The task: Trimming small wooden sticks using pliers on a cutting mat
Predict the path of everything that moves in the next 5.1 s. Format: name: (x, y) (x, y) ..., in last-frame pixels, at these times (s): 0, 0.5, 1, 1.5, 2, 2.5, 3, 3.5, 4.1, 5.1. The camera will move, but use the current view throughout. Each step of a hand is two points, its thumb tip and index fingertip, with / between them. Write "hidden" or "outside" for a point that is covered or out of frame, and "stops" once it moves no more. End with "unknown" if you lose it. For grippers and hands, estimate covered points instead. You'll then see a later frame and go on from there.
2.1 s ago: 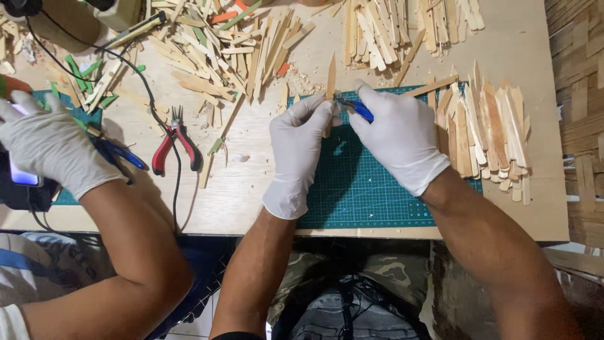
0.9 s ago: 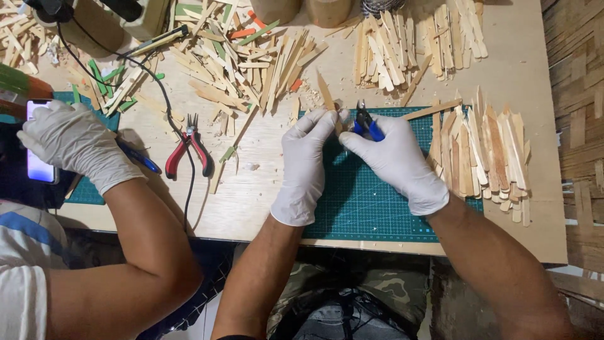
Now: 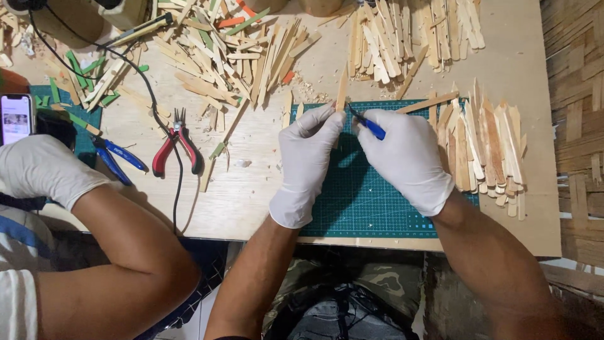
blue-handled cutting pliers: (368, 124) (369, 124) (368, 124) (364, 121) (364, 121) (364, 118) (366, 118) (398, 92) (394, 93) (368, 122)
pointed wooden craft stick: (341, 104) (342, 106) (340, 107) (338, 106) (337, 107) (338, 104) (334, 100) (362, 118) (355, 118) (338, 104)
left hand: (345, 113)/(340, 109) (347, 117)/(340, 111) (345, 117)/(338, 111) (344, 115)/(338, 109) (343, 116)/(337, 110) (344, 115)/(336, 107) (339, 110)/(333, 104) (364, 130)/(355, 121) (366, 130)/(359, 124) (347, 113)/(340, 105)
right hand: (359, 123)/(359, 117) (362, 121)/(363, 112) (361, 123)/(364, 113) (356, 120)/(370, 120) (354, 120)/(377, 134) (354, 117)/(373, 126) (361, 126)/(366, 112) (353, 112)/(362, 113) (347, 111)/(360, 110) (360, 121)/(358, 118)

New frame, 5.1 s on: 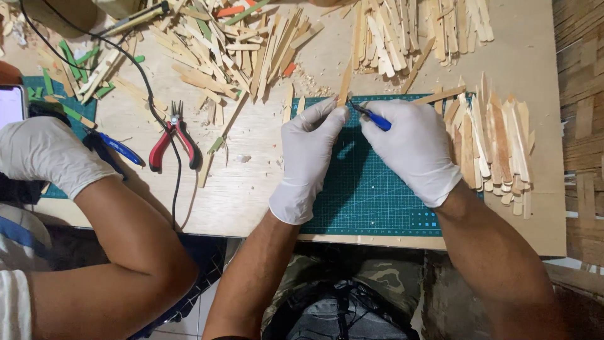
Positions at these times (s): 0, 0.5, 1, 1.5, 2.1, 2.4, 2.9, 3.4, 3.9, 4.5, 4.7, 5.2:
blue-handled cutting pliers: (373, 117) (373, 115) (373, 115) (374, 114) (365, 112) (366, 113) (364, 111) (383, 102) (390, 93) (398, 97) (395, 99) (387, 113)
pointed wooden craft stick: (343, 98) (345, 101) (344, 103) (346, 102) (339, 102) (340, 101) (335, 97) (343, 97) (342, 99) (341, 99) (343, 105) (327, 101)
left hand: (351, 107)/(345, 99) (354, 111)/(351, 102) (353, 113)/(349, 102) (353, 114)/(347, 101) (345, 113)/(338, 102) (345, 114)/(340, 103) (341, 108)/(333, 99) (352, 109)/(342, 96) (348, 106)/(338, 104) (330, 95)/(328, 97) (337, 98)/(330, 104) (320, 89)/(313, 95)
right hand: (365, 115)/(363, 113) (367, 121)/(367, 113) (362, 119)/(367, 112) (365, 119)/(372, 119) (360, 111)/(378, 119) (362, 112)/(380, 119) (358, 115)/(362, 82) (366, 105)/(368, 95) (340, 115)/(354, 103) (357, 118)/(370, 116) (364, 115)/(373, 121) (369, 119)/(370, 119)

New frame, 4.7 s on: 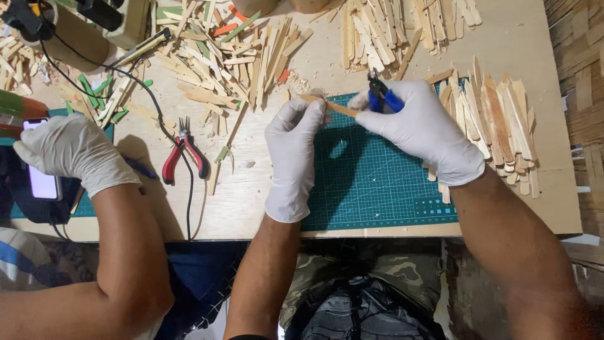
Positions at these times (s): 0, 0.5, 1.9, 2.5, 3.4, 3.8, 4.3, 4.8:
blue-handled cutting pliers: (379, 93) (376, 108) (353, 100) (346, 108) (353, 100) (355, 101) (360, 110) (361, 109)
pointed wooden craft stick: (332, 105) (318, 103) (308, 101) (303, 108) (308, 91) (310, 89) (328, 95) (330, 100)
left hand: (327, 99)/(321, 106) (310, 92)/(305, 99) (299, 102)/(313, 85) (296, 100)/(303, 91) (306, 96)/(313, 75) (320, 100)/(312, 93) (340, 108)/(335, 98) (343, 112)/(337, 96)
right hand: (353, 112)/(361, 117) (358, 115)/(360, 115) (319, 131)/(328, 131) (317, 133)/(324, 133) (313, 116)/(326, 121) (334, 109)/(345, 126) (351, 111)/(353, 111) (349, 110)/(355, 108)

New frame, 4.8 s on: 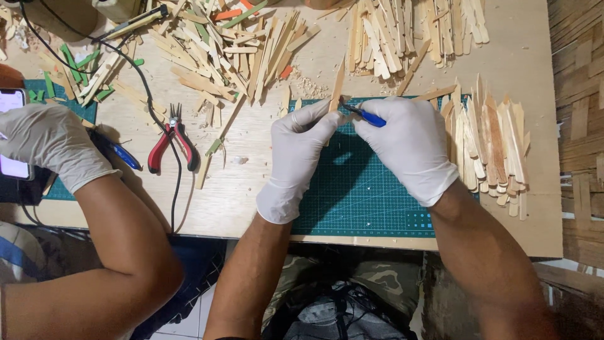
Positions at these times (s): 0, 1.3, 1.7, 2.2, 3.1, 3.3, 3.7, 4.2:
blue-handled cutting pliers: (365, 115) (364, 112) (363, 114) (359, 112) (356, 108) (353, 107) (373, 89) (375, 90)
left hand: (347, 116)/(342, 99) (344, 117)/(339, 100) (344, 119)/(338, 101) (339, 120)/(334, 104) (338, 115)/(330, 100) (339, 109)/(329, 95) (339, 108)/(325, 101) (350, 113)/(337, 109)
right hand: (353, 115)/(359, 114) (352, 115)/(367, 120) (354, 117)/(369, 122) (350, 113)/(374, 123) (350, 111)/(368, 119) (346, 107)/(345, 80) (332, 102)/(345, 98) (332, 96)/(344, 97)

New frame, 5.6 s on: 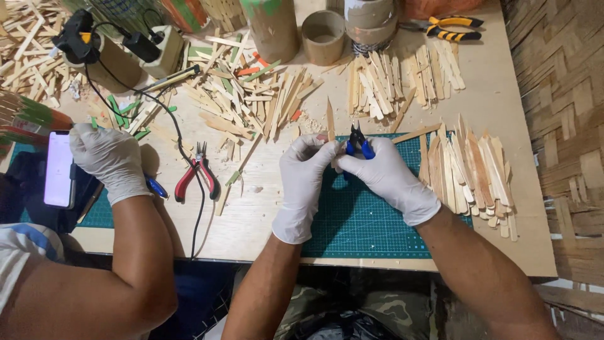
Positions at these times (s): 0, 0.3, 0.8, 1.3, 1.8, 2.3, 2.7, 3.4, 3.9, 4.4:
blue-handled cutting pliers: (358, 143) (357, 144) (357, 144) (354, 149) (358, 144) (352, 151) (351, 149) (369, 134) (365, 137) (365, 150)
pointed wooden craft stick: (331, 132) (330, 137) (328, 138) (323, 149) (326, 137) (321, 141) (317, 141) (335, 112) (329, 112) (338, 109)
left hand: (347, 143)/(333, 139) (326, 132)/(324, 129) (319, 129)/(329, 129) (318, 139)/(329, 137) (321, 132)/(321, 128) (329, 136)/(324, 139) (318, 132)/(313, 137) (346, 142)/(342, 136) (344, 142)/(343, 140) (338, 142)/(338, 138)
right hand: (330, 160)/(334, 158) (329, 162)/(333, 160) (332, 159)/(338, 160) (329, 168)/(336, 169) (334, 159)/(339, 158) (340, 156)/(342, 164) (333, 163)/(335, 159) (330, 143)/(343, 152) (330, 144)/(343, 158) (359, 149)/(358, 143)

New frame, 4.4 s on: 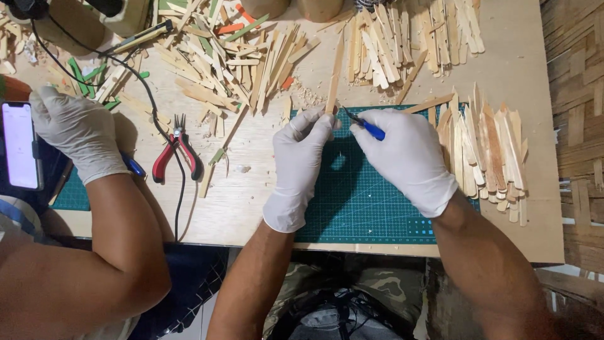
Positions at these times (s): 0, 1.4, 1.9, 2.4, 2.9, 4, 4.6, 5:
blue-handled cutting pliers: (365, 125) (361, 124) (356, 122) (355, 122) (355, 120) (367, 105) (360, 129) (355, 133)
pointed wooden craft stick: (335, 76) (340, 78) (338, 76) (336, 78) (335, 75) (312, 87) (295, 104) (308, 106)
left hand: (335, 115)/(334, 111) (339, 118)/(337, 109) (334, 117)/(331, 107) (333, 119)/(329, 107) (331, 116)/(329, 107) (337, 106)/(327, 98) (299, 98)/(299, 111) (311, 104)/(313, 115)
right hand: (359, 124)/(358, 116) (352, 122)/(362, 126) (349, 124)/(362, 129) (349, 125)/(361, 128) (345, 125)/(361, 129) (316, 120)/(337, 125) (347, 129)/(349, 136) (350, 133)/(351, 139)

